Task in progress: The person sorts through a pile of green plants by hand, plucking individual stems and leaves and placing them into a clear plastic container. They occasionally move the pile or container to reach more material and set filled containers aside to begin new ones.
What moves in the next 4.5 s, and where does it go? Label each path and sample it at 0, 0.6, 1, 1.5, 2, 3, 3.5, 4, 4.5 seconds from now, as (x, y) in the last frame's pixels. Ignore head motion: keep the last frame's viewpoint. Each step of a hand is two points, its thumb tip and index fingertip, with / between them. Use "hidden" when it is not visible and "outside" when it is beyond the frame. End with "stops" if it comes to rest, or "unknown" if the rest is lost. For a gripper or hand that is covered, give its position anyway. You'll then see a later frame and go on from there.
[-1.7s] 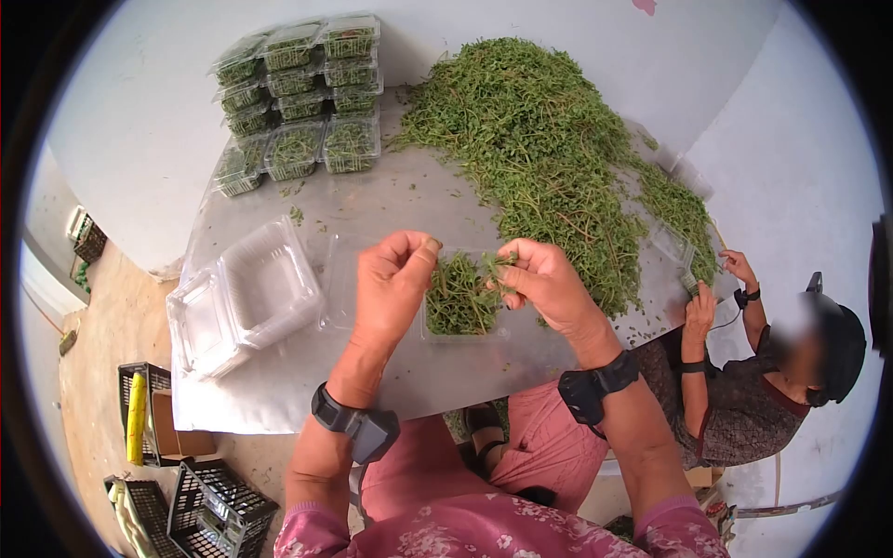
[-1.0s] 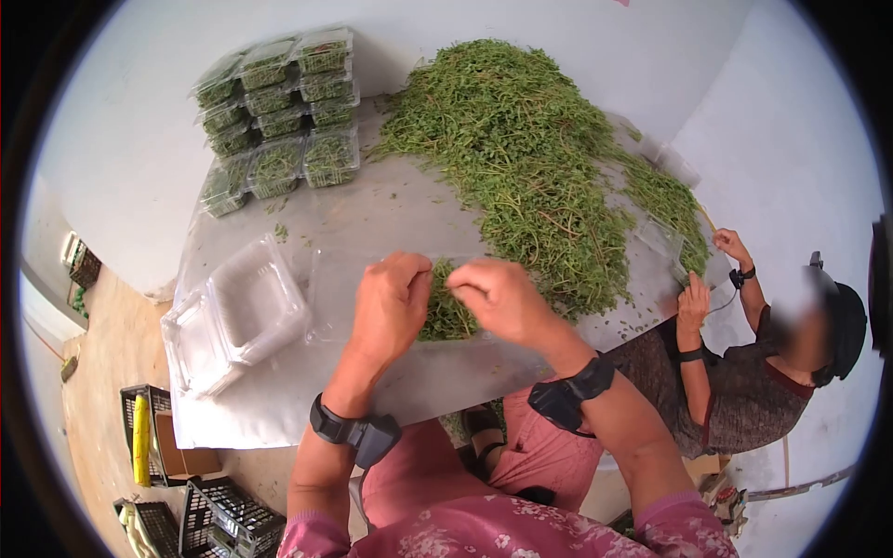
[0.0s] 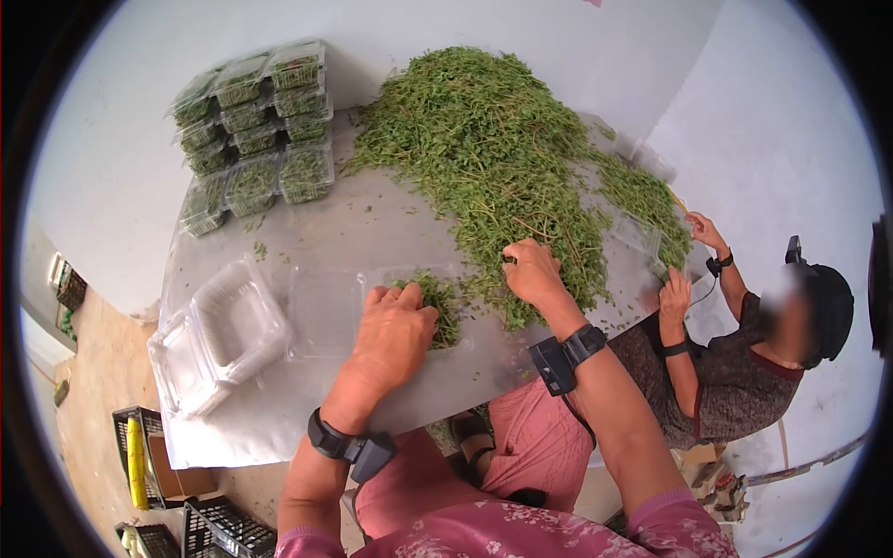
left hand: (426, 329)/(430, 320) (386, 276)/(389, 261) (424, 298)/(424, 277) (441, 332)/(436, 316) (439, 338)/(434, 315) (442, 313)/(443, 293) (467, 348)/(447, 324) (459, 343)/(443, 323) (445, 312)/(443, 290)
right hand: (507, 266)/(504, 255) (469, 271)/(462, 264) (493, 263)/(488, 260) (536, 304)/(519, 284) (528, 296)/(522, 289) (502, 255)/(500, 251) (496, 280)/(492, 265) (499, 272)/(495, 268) (496, 261)/(494, 257)

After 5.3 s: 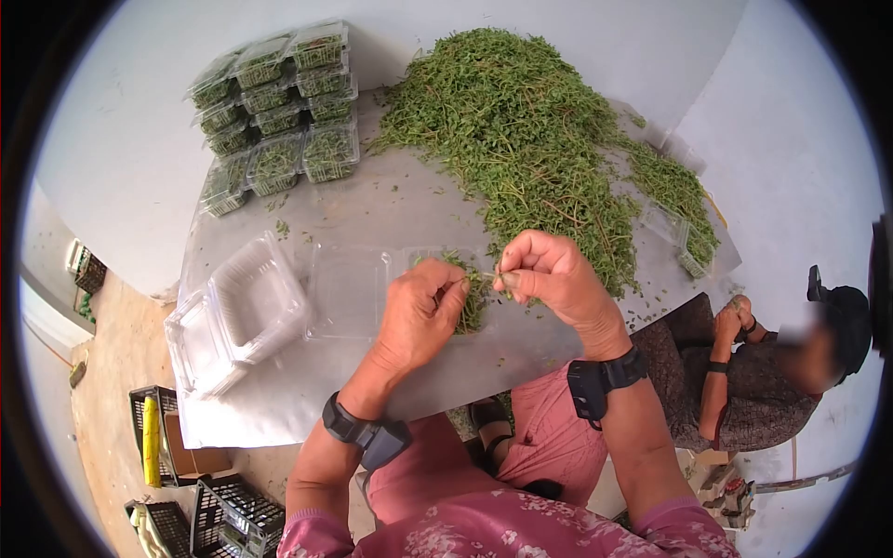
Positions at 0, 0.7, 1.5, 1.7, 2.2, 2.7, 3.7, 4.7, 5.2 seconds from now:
thin green stems: (483, 278) (508, 251) (459, 286) (462, 293) hidden hidden hidden hidden hidden
left hand: (462, 284)/(457, 284) (401, 244)/(408, 253) (439, 264)/(445, 269) (427, 256)/(429, 251) (455, 290)/(457, 277) (455, 311)/(458, 293) (451, 303)/(453, 291) (479, 324)/(467, 294) (478, 326)/(463, 300)
right hand: (509, 277)/(504, 269) (521, 245)/(519, 237) (465, 287)/(465, 280) (468, 279)/(468, 274) (540, 237)/(537, 236) (571, 279)/(567, 263) (570, 244)/(571, 244) (610, 256)/(611, 251) (597, 281)/(572, 254)

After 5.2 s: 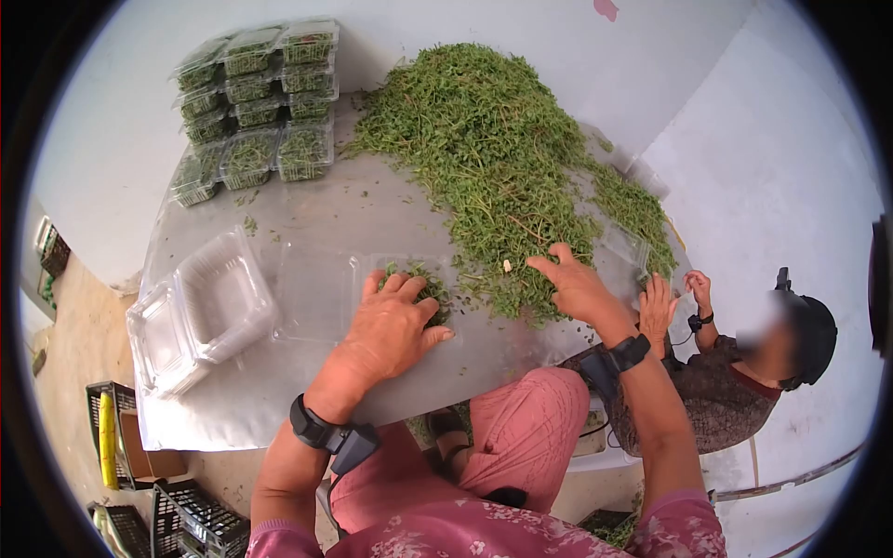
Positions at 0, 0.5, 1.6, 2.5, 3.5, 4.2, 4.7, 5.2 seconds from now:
small pale scrap: (507, 265) (507, 265) (507, 265) (504, 264) (552, 268) (558, 270) hidden hidden
right hand: (558, 295)/(536, 268) (589, 249)/(591, 232) (520, 270)/(527, 271) (518, 266)/(503, 260) (553, 277)/(557, 277) (561, 280)/(562, 282) (604, 359)/(606, 353) (549, 306)/(545, 303)

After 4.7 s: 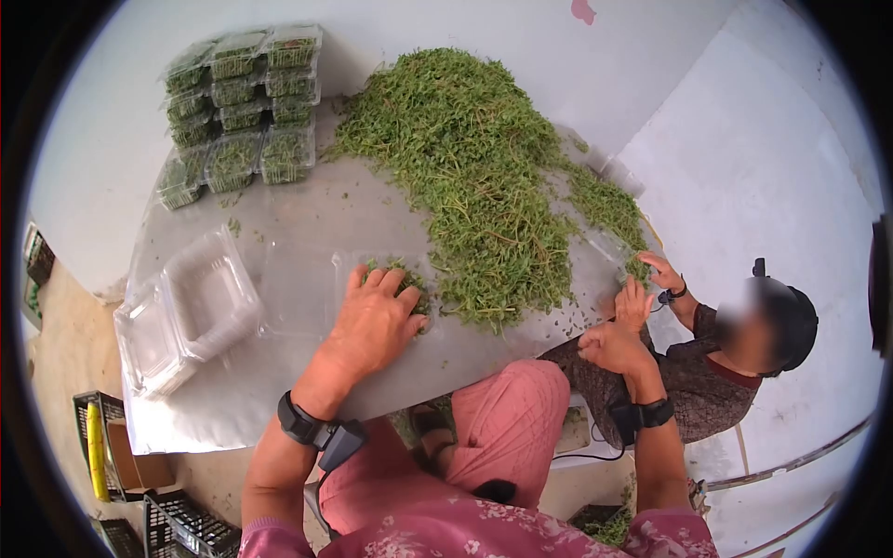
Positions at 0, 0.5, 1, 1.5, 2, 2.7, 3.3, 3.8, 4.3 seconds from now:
bunch of green sprigs: hidden hidden hidden hidden (520, 271) (505, 300) (520, 281) (454, 246) (410, 266)
left hand: (418, 320)/(412, 295) (419, 309)/(412, 289) (426, 325)/(406, 304) (425, 323)/(404, 303) (423, 324)/(404, 301) (420, 325)/(406, 300) (418, 325)/(406, 300) (418, 280)/(404, 252) (386, 260)/(382, 246)
right hand: (582, 350)/(584, 344) (526, 300)/(522, 298) (514, 308)/(509, 296) (523, 285)/(525, 287) (526, 258)/(529, 263) (498, 300)/(511, 281) (517, 278)/(536, 278) (451, 249)/(465, 249) (414, 270)/(423, 269)

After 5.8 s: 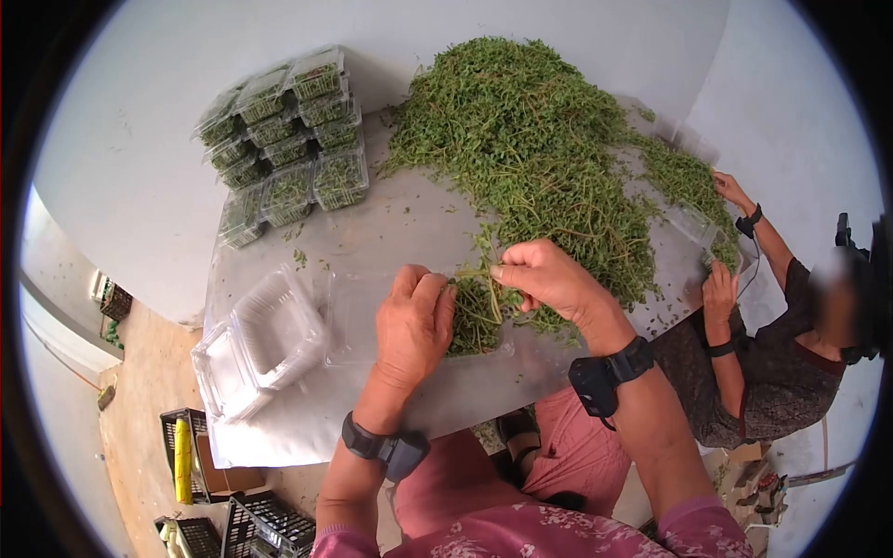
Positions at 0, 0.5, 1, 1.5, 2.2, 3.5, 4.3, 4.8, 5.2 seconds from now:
bunch of green sprigs: (487, 276) (470, 277) (467, 276) (464, 275) (461, 272) (453, 277) (452, 280) (451, 275) (448, 272)
left hand: (452, 289)/(446, 285) (473, 306)/(462, 293) (467, 300)/(461, 302) (461, 296)/(454, 306) (454, 289)/(452, 296) (451, 288)/(451, 288) (457, 293)/(450, 285) (430, 283)/(432, 281) (397, 270)/(403, 276)
right hand: (493, 269)/(512, 289) (471, 286)/(482, 304) (474, 282)/(479, 291) (468, 284)/(476, 289) (465, 283)/(476, 291) (465, 287)/(464, 288) (471, 285)/(468, 286) (474, 281)/(473, 283) (496, 265)/(496, 265)

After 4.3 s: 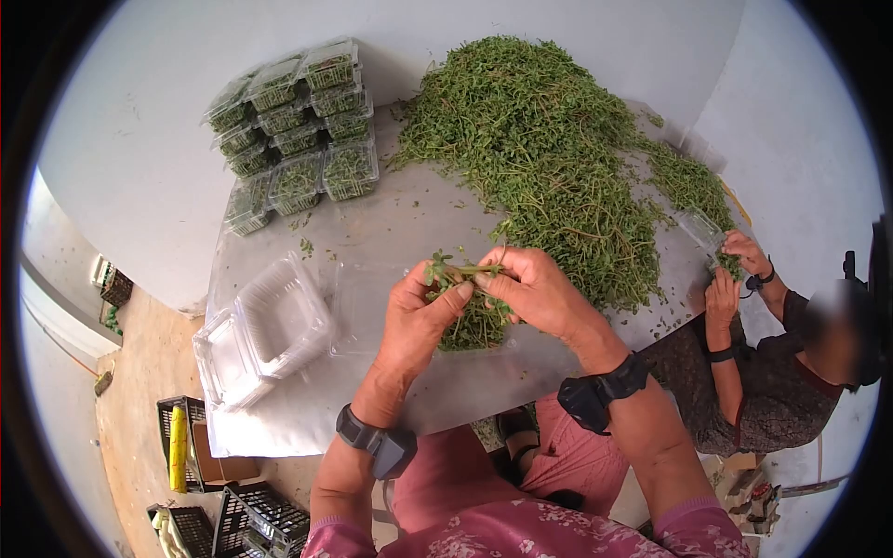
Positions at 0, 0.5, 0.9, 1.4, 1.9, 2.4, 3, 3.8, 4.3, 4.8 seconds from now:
left hand: (466, 287)/(459, 278) (441, 276)/(442, 274) (408, 262)/(414, 268) (445, 275)/(442, 288) (444, 287)/(435, 261) (463, 311)/(460, 300) (453, 318)/(453, 309) (425, 280)/(433, 267) (428, 281)/(425, 278) (467, 311)/(454, 293)
right hand: (481, 279)/(477, 280) (484, 276)/(482, 278) (505, 261)/(505, 261) (490, 271)/(493, 278) (493, 301)/(499, 299) (486, 292)/(485, 286) (485, 322)/(485, 314) (480, 318)/(475, 312) (513, 283)/(514, 278) (517, 290)/(517, 283)

